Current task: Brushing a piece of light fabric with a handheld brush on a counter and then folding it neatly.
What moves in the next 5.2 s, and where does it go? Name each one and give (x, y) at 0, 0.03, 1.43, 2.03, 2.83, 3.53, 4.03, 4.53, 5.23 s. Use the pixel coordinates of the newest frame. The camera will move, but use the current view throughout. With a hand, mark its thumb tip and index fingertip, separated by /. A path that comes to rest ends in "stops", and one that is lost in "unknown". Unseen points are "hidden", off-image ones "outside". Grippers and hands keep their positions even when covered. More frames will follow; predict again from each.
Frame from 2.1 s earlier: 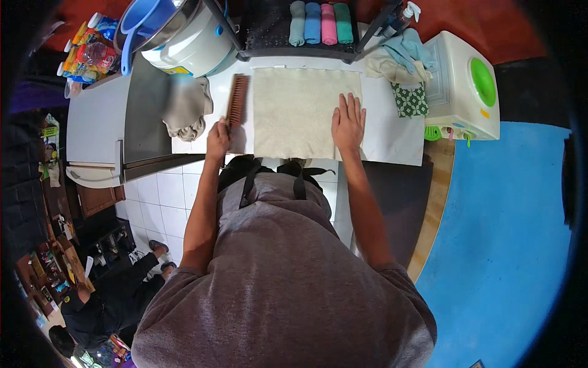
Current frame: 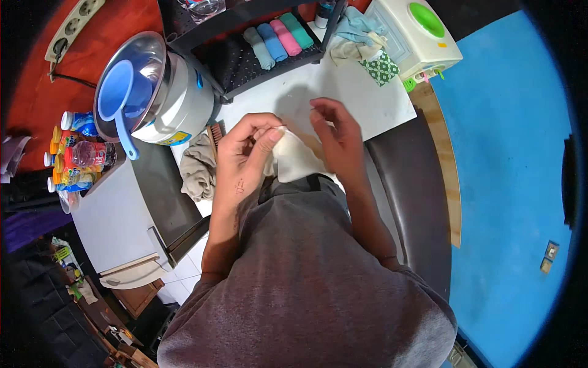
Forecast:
cream cloth: (294, 158) (293, 155) (275, 174) (280, 125) (289, 133) (296, 155) (273, 131) (276, 137) (320, 108)
left hand: (282, 133)/(284, 125) (279, 133)/(282, 126) (300, 216)/(303, 207) (268, 184)/(270, 173) (246, 158)/(250, 151) (289, 141)/(283, 130) (247, 119)/(242, 105) (222, 108)/(222, 97) (267, 112)/(271, 104)
right hand: (308, 124)/(312, 108) (307, 125)/(312, 110) (280, 154)/(279, 154) (297, 123)/(300, 110) (314, 104)/(316, 106) (297, 134)/(298, 120) (315, 133)/(301, 126) (312, 155)/(318, 141) (312, 168)/(307, 146)

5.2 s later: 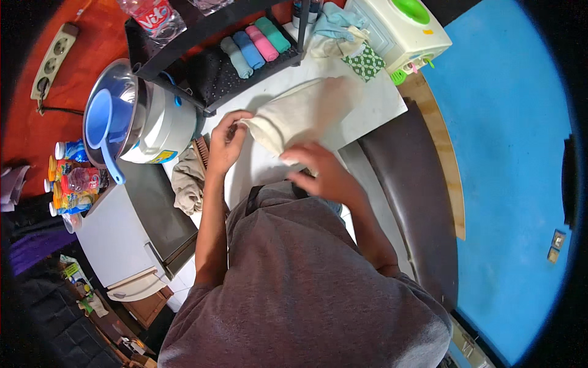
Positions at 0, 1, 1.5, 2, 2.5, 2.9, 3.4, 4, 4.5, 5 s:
cream cloth: (301, 112) (284, 143) (275, 145) (278, 141) (273, 129) (275, 138) (280, 142) stops
left hand: (245, 124)/(249, 115) (243, 139)/(227, 140) (232, 143)/(225, 142) (235, 139)/(235, 142) (213, 133)/(217, 130) (208, 133)/(213, 136) (228, 133)/(227, 142) (253, 133)/(247, 121) (261, 131)/(259, 124) (256, 134)/(252, 131)
right hand: (293, 177)/(285, 156) (318, 124)/(328, 119) (312, 119)/(315, 112) (315, 117)/(313, 111) (326, 113)/(324, 108) (330, 110)/(325, 115) (316, 112)/(324, 113) (299, 116)/(300, 107) (288, 130)/(288, 115) (282, 126)/(287, 122)

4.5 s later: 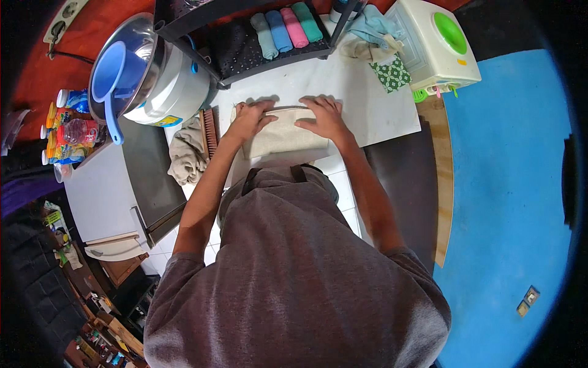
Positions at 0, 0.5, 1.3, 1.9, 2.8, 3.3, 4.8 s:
cream cloth: (286, 131) (285, 132) (293, 118) (293, 122) (293, 116) (294, 115) (301, 113)
left hand: (272, 115)/(272, 108) (266, 117)/(263, 113) (262, 126)/(236, 129) (255, 133)/(258, 133) (258, 130)/(259, 136) (249, 134)/(249, 140) (295, 118)/(283, 101)
right hand: (300, 121)/(303, 105) (295, 115)/(300, 112) (328, 100)/(338, 101) (330, 93)/(322, 103) (330, 102)/(341, 96) (337, 107)/(344, 104) (305, 110)/(307, 92)

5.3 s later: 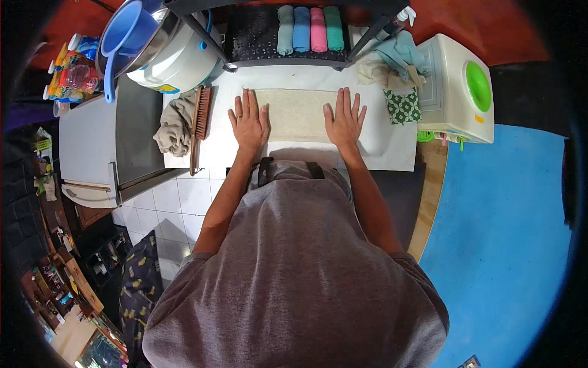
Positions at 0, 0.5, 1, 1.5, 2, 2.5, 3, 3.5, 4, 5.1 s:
cream cloth: (297, 115) (299, 116) (306, 105) (306, 105) (306, 105) (307, 104) (298, 106) (298, 106) (298, 106) (304, 97)
left hand: (265, 109)/(250, 92) (257, 103)/(254, 93) (251, 140)/(255, 123) (301, 106)/(297, 85) (266, 90)/(251, 74) (264, 85)/(260, 74) (248, 146)/(251, 135) (291, 102)/(286, 83) (262, 100)/(254, 83) (279, 84)/(280, 67)
right hand: (328, 109)/(342, 91) (341, 104)/(347, 98) (371, 128)/(361, 120) (298, 106)/(303, 87) (338, 97)/(350, 82) (349, 91)/(351, 85) (352, 132)/(351, 125) (293, 105)/(301, 86) (330, 99)/(344, 84) (336, 122)/(340, 111)

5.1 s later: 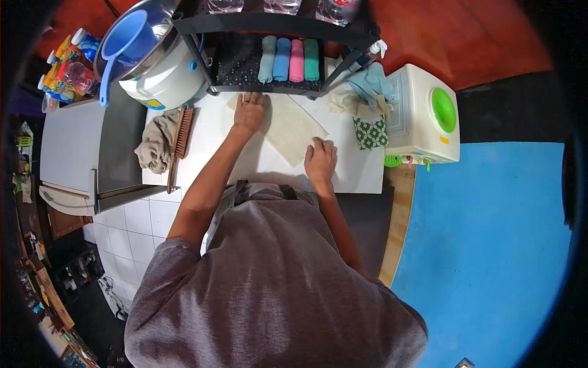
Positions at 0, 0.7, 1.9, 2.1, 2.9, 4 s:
cream cloth: (283, 124) (273, 127) (268, 124) stops
left hand: (260, 110)/(263, 94) (264, 157)/(265, 128) (263, 139)/(264, 114) (251, 169)/(259, 154) (238, 165)/(245, 155) (242, 155)/(244, 147)
right hand: (310, 149)/(315, 139) (296, 158)/(294, 152) (269, 150)/(271, 128) (280, 174)/(275, 159) (288, 166)/(285, 159) (287, 159)/(283, 148)

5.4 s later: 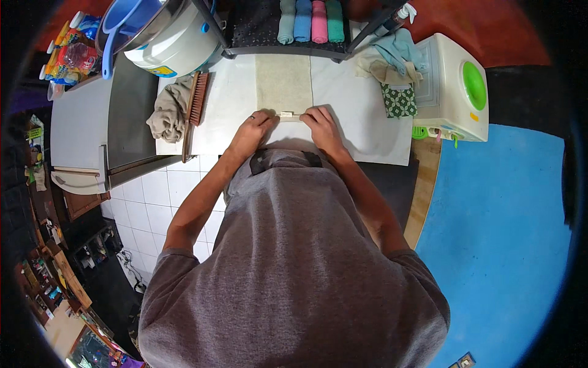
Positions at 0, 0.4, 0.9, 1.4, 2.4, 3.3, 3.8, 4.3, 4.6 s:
left hand: (267, 130)/(277, 118) (267, 127)/(277, 113) (266, 126)/(274, 116) (262, 128)/(271, 116) (259, 119)/(258, 110) (257, 123)/(262, 115) (264, 121)/(262, 108) (280, 118)/(285, 108) (280, 120)/(286, 107)
right hand: (310, 124)/(303, 118) (310, 123)/(305, 114) (316, 124)/(308, 118) (310, 122)/(306, 117) (317, 119)/(311, 113) (315, 120)/(316, 114) (306, 121)/(301, 115) (305, 114)/(302, 108) (302, 123)/(300, 112)

